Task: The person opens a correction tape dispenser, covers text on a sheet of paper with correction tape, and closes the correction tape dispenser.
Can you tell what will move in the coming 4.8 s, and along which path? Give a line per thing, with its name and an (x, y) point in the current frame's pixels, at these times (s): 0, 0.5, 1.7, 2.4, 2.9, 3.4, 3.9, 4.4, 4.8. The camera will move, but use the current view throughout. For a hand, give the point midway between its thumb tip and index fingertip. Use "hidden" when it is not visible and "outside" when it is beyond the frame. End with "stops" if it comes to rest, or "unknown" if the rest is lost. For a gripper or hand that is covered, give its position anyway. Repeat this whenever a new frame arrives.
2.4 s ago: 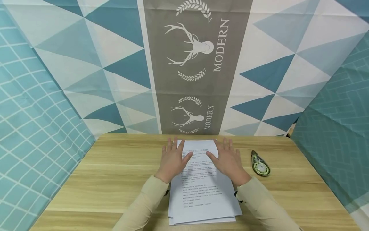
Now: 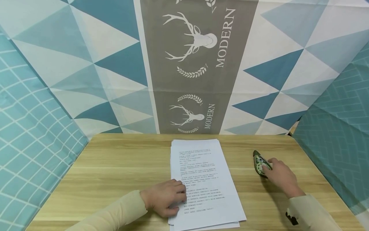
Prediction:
green and clear correction tape dispenser: (261, 165) (262, 165) (262, 164) (261, 162) (261, 162) (250, 164) (235, 169) (228, 173) (223, 175)
small dark translucent dispenser cap: (255, 153) (256, 153) (255, 152) (251, 151) (247, 152) (234, 156) (217, 163) (209, 168) (204, 171)
left hand: (179, 208) (179, 208) (179, 209) (179, 209) (179, 208) (180, 202) (181, 186) (182, 178) (181, 175)
right hand: (265, 165) (266, 165) (266, 165) (263, 160) (263, 158) (250, 158) (233, 163) (224, 167) (218, 168)

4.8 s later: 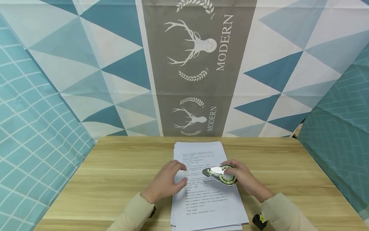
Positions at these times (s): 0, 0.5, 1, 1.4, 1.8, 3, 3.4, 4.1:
green and clear correction tape dispenser: (221, 174) (215, 175) (211, 174) (208, 175) (207, 175) (208, 177) (207, 177) (212, 175)
small dark translucent dispenser cap: (206, 172) (200, 173) (195, 174) (193, 175) (191, 175) (191, 178) (188, 176) (184, 174)
left hand: (183, 176) (183, 174) (186, 176) (188, 177) (190, 178) (192, 181) (191, 181) (184, 179)
right hand: (220, 170) (214, 171) (209, 171) (207, 172) (206, 172) (205, 171) (204, 171) (208, 170)

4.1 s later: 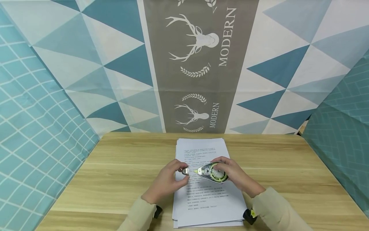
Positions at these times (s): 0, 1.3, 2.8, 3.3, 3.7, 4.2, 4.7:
green and clear correction tape dispenser: (213, 172) (217, 172) (218, 173) stops
small dark translucent dispenser cap: (185, 171) (153, 168) (142, 172) stops
left hand: (185, 175) (152, 171) (140, 176) (140, 176) (140, 177) (140, 174) (149, 170)
right hand: (210, 166) (214, 167) (216, 167) stops

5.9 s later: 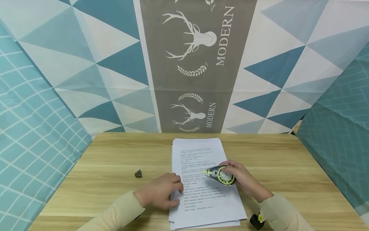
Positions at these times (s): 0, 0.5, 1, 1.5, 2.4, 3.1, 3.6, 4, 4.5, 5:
green and clear correction tape dispenser: (221, 175) (221, 175) (218, 174) (214, 175) (208, 176) (197, 177) (195, 178) (194, 178) (195, 177) (199, 177)
right hand: (218, 169) (218, 169) (215, 170) (211, 175) (203, 178) (191, 181) (188, 181) (187, 181) (190, 181) (194, 181)

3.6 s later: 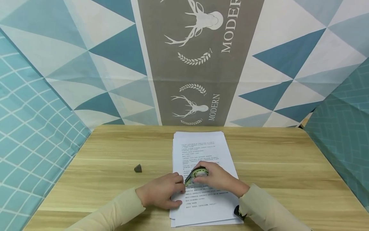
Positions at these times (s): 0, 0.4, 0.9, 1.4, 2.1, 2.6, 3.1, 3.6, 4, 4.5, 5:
green and clear correction tape dispenser: (197, 176) (196, 175) (197, 175) (201, 175) (207, 175) (209, 174) (215, 168) (218, 160) (214, 157) (206, 155) (202, 157)
left hand: (178, 200) (179, 200) (179, 200) (179, 200) (179, 200) (179, 200) (179, 199) (177, 182) stops
right hand: (189, 179) (188, 179) (192, 179) (196, 179) (202, 177) (202, 178) (209, 171) (212, 162) (207, 158) (200, 157) (195, 159)

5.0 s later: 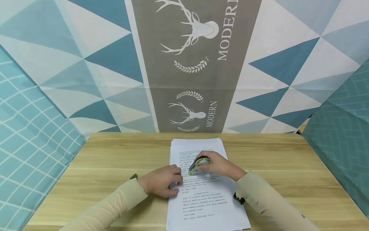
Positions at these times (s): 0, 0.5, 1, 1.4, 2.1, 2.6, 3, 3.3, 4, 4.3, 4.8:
green and clear correction tape dispenser: (199, 164) (197, 164) (200, 164) (205, 164) (210, 164) (211, 164) (212, 164) (216, 165) (219, 171) (220, 172) (225, 173)
left hand: (175, 190) (176, 190) (176, 190) (176, 190) (176, 190) (176, 190) (175, 190) (175, 190) (175, 192) (173, 189) (153, 185)
right hand: (193, 167) (191, 167) (194, 168) (200, 167) (204, 167) (205, 167) (206, 167) (211, 165) (215, 167) (217, 167) (221, 169)

